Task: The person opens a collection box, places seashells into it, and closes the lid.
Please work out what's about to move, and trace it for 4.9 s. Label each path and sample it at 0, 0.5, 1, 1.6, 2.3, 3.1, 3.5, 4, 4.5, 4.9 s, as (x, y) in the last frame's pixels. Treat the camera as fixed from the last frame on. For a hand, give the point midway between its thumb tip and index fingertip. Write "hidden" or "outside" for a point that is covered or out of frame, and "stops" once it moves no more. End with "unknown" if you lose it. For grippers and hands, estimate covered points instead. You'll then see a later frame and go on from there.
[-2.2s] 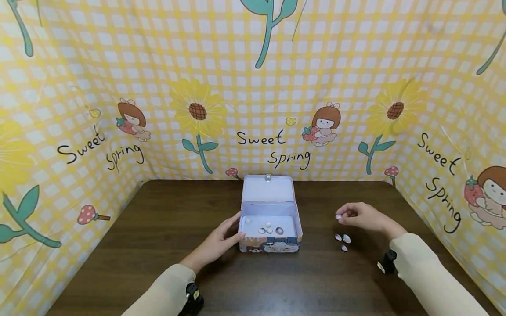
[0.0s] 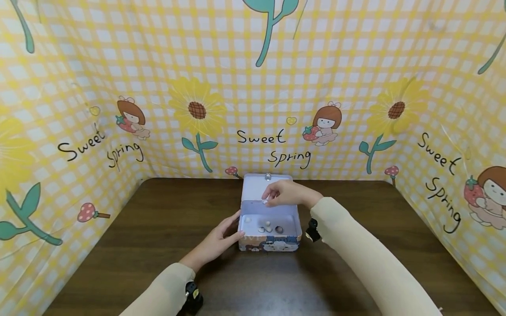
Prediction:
small purple-and-white seashell: (264, 201) (259, 206) (260, 209) (264, 224) stops
right hand: (257, 203) (251, 206) (252, 210) (252, 210) (264, 208) (292, 213) (307, 222) (326, 231) (334, 238) (333, 238)

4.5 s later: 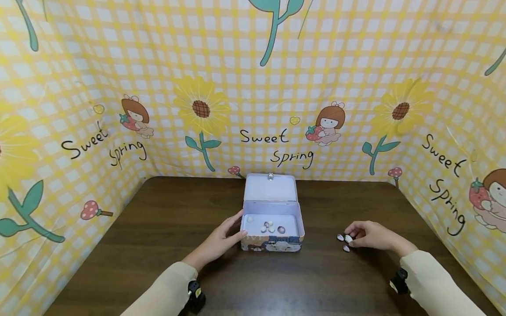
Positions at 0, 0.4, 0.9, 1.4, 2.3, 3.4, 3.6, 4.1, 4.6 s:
larger white seashell: (349, 239) (348, 239) (348, 238) (348, 239) (347, 231) (321, 214) (314, 211) (293, 208) (279, 206)
right hand: (337, 238) (336, 239) (336, 238) (336, 239) (334, 231) (310, 214) (302, 212) (284, 209) (269, 207)

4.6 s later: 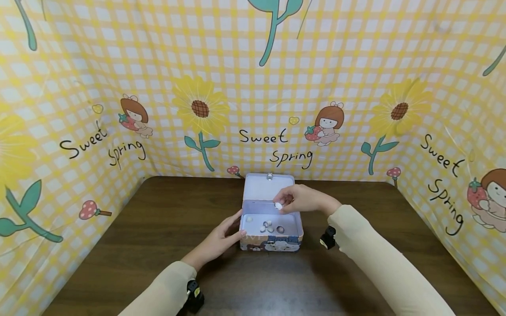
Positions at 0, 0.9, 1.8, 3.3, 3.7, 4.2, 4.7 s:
larger white seashell: (278, 205) (261, 210) (257, 213) hidden hidden hidden hidden
right hand: (268, 207) (252, 211) (248, 215) (264, 214) (274, 214) (294, 216) (313, 222)

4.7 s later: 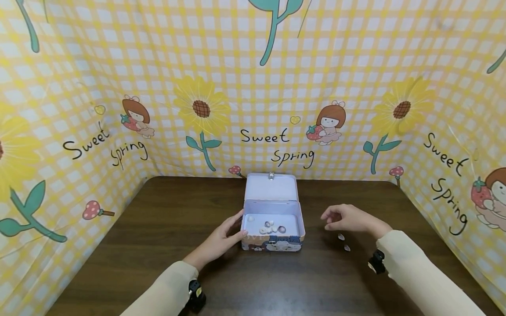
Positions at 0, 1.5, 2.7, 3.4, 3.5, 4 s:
small purple-and-white seashell: (342, 237) (341, 236) (339, 232) (335, 223) (334, 222) (324, 215)
right hand: (314, 222) (328, 234) (327, 232) (324, 223) (323, 222) (313, 217)

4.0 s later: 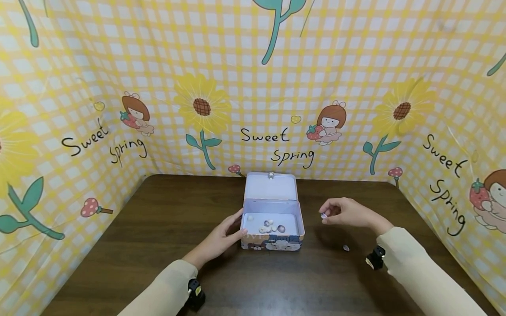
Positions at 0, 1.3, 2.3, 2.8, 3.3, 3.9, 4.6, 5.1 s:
small purple-and-white seashell: (324, 215) (283, 207) (263, 206) (259, 206) (256, 207) (256, 210) hidden hidden
right hand: (313, 217) (272, 209) (253, 207) (249, 207) (247, 208) (247, 211) stops

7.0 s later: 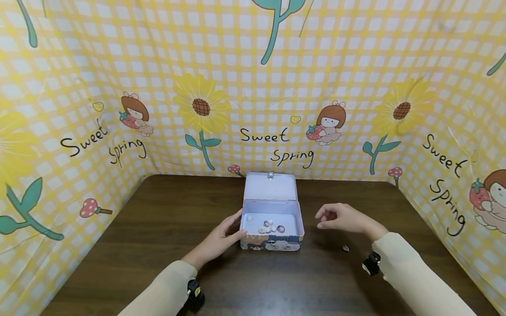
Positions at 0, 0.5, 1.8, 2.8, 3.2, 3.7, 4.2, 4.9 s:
small pale purple seashell: (345, 248) (345, 248) (345, 247) (345, 247) (344, 247) (343, 244) (339, 232) (328, 222)
right hand: (309, 221) (321, 229) (333, 247) (333, 246) (333, 247) (332, 244) (328, 232) (317, 222)

